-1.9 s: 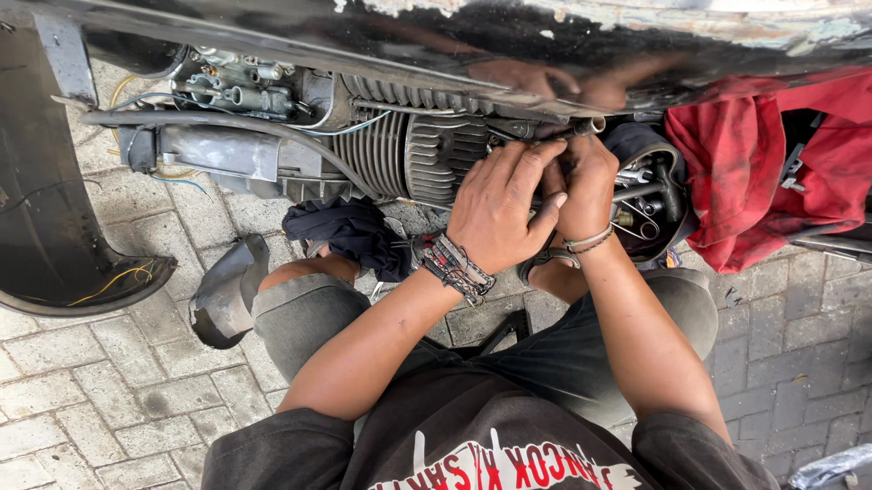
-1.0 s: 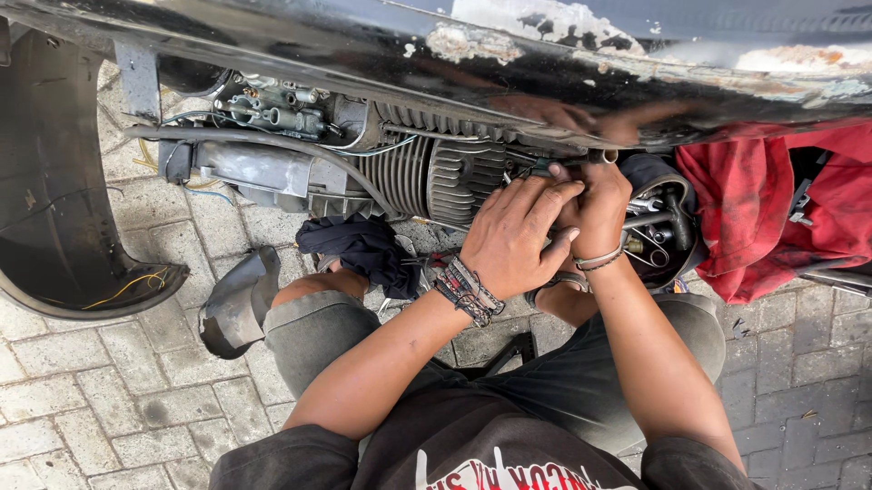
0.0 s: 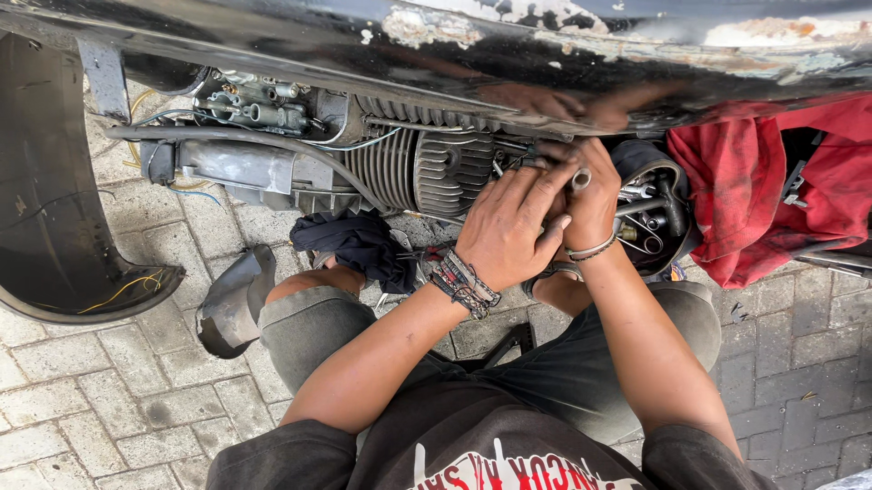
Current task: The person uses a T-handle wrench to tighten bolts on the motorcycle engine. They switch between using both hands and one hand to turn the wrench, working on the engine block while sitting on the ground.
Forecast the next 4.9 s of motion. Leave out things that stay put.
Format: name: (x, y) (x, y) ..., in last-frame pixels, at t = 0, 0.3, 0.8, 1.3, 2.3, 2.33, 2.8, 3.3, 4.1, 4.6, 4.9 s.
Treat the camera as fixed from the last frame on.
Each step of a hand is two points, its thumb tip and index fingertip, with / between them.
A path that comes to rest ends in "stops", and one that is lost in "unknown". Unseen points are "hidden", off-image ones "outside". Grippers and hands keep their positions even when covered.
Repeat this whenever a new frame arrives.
dark metal T-handle socket wrench: (565, 171) (572, 163) (554, 196) (560, 161) (566, 165) (566, 159) (570, 157) (569, 168) (567, 155) (565, 173) (550, 194)
left hand: (565, 220)/(573, 170) (569, 211)/(569, 160) (562, 211)/(564, 195) (565, 209)/(565, 157) (568, 217)/(570, 171) (566, 215)/(568, 170) (565, 202)/(562, 156) (566, 198)/(568, 152) (563, 216)/(578, 170) (566, 211)/(578, 162) (555, 219)/(560, 208)
right hand: (541, 154)/(539, 145) (543, 161)/(545, 166) (533, 172)/(529, 156) (541, 155)/(552, 160) (539, 153)/(543, 143) (539, 153)/(544, 145) (551, 161)/(553, 173) (538, 162)/(547, 165) (542, 162)/(553, 165) (546, 168)/(550, 171) (532, 182)/(534, 170)

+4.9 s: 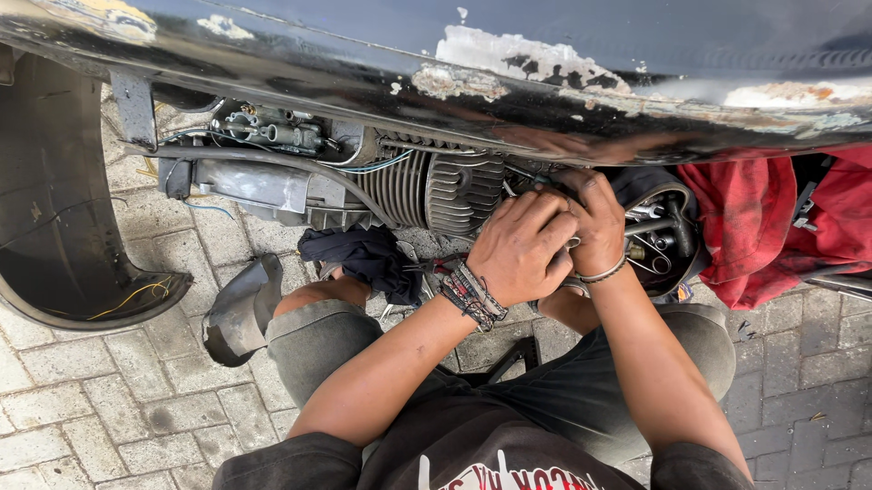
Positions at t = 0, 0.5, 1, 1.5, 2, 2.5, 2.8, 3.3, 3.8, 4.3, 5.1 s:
dark metal T-handle socket wrench: (561, 215) (582, 178) (569, 210) (576, 181) (560, 212) (578, 180) (576, 193) (577, 186) (573, 210) (574, 178) (578, 178)
left hand: (566, 241)/(572, 230) (576, 237)/(584, 193) (574, 227)/(583, 199) (573, 232)/(583, 189) (572, 230)/(576, 211) (579, 230)/(585, 184) (580, 228)/(585, 181) (571, 236)/(584, 193) (575, 226)/(582, 207) (568, 230)/(576, 188) (569, 231)/(575, 189)
right hand: (543, 203)/(545, 191) (557, 180)/(567, 184) (543, 188)/(551, 190) (546, 178)/(564, 189) (544, 191)/(549, 184) (548, 175)/(559, 201) (561, 186)/(564, 186) (553, 180)/(551, 170) (544, 191)/(551, 186) (549, 180)/(550, 179) (561, 184)/(568, 196)

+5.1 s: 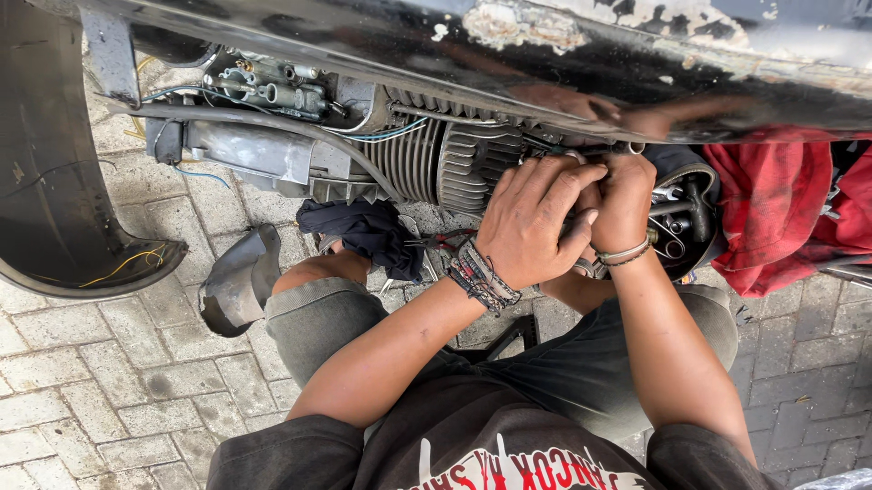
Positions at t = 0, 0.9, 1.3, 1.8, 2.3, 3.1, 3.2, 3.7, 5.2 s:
dark metal T-handle socket wrench: (602, 157) (600, 178) (597, 183) (601, 164) (598, 179) (597, 181) (597, 177) (599, 156) (603, 177)
left hand: (591, 214)/(603, 169) (592, 219)/(609, 187) (599, 210)/(613, 168) (596, 216)/(610, 161) (599, 210)/(612, 164) (597, 224)/(608, 178) (599, 222)/(610, 174) (600, 217)/(609, 169) (596, 213)/(608, 163)
right hand: (580, 162)/(586, 175) (570, 163)/(564, 155) (568, 178)/(573, 178) (567, 159)/(572, 149) (571, 164)/(575, 166) (566, 161)/(565, 146) (566, 157)/(565, 145) (575, 160)/(584, 165) (570, 160)/(580, 165)

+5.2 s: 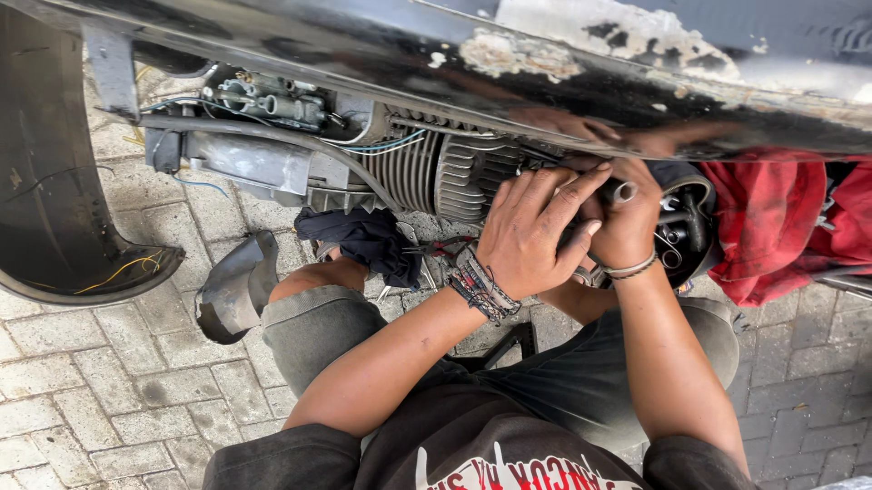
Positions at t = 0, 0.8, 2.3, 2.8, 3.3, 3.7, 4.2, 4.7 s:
dark metal T-handle socket wrench: (601, 186) (562, 214) (601, 166) (584, 203) (576, 210) (586, 202) (588, 194) (593, 203)
left hand: (594, 223)/(606, 173) (571, 243)/(577, 233) (597, 216)/(597, 200) (605, 234)/(609, 213) (588, 238)/(588, 220) (599, 233)/(604, 200) (596, 232)/(610, 184) (598, 242)/(600, 195)
right hand: (568, 169)/(578, 174) (550, 208)/(543, 173) (574, 164)/(586, 173) (564, 196)/(565, 171) (565, 193)/(552, 175) (561, 184)/(559, 161) (564, 172)/(563, 163) (574, 169)/(573, 161)

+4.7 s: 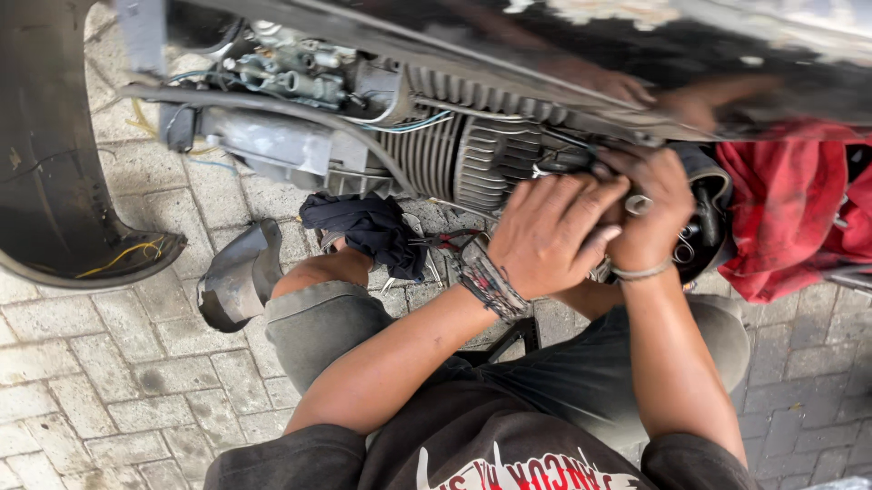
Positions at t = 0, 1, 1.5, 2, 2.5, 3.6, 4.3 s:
dark metal T-handle socket wrench: (616, 191) (577, 235) (568, 229) (555, 227) (608, 190) (598, 191) (565, 227)
left hand: (621, 230)/(626, 182) (569, 288)/(572, 255) (514, 279)/(522, 254) (492, 281)/(505, 230) (502, 286)/(510, 236) stops
right hand: (595, 157)/(595, 149) (567, 222)/(550, 199) (554, 217)/(538, 209) (535, 216)/(536, 189) (581, 187)/(575, 172) (577, 194)/(574, 177) (544, 221)/(542, 195)

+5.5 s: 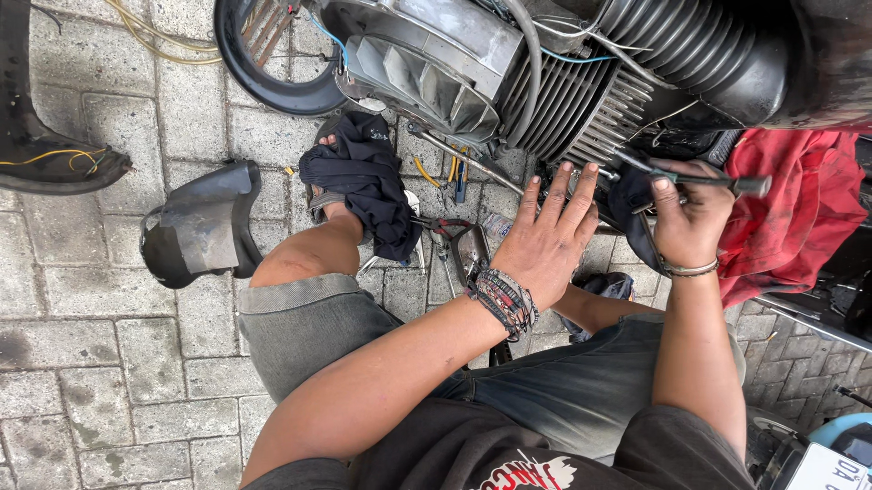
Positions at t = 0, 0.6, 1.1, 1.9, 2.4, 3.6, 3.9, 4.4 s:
dark metal T-handle socket wrench: (677, 178) (706, 181) (668, 184) (672, 184) (652, 177) (676, 179) (681, 187) (694, 174)
left hand: (576, 240)/(593, 207) (573, 245)/(593, 213) (575, 279)/(589, 239) (565, 262)/(567, 225) (562, 263)/(564, 225) (668, 237)/(731, 191) (671, 203)/(698, 201) (671, 187)/(749, 178)
right hand: (658, 173)/(653, 163) (702, 178)/(693, 173) (642, 183)/(641, 172) (652, 182)/(642, 181) (631, 171)/(630, 155) (627, 167)/(675, 149) (624, 170)/(667, 151) (634, 211)/(670, 192)

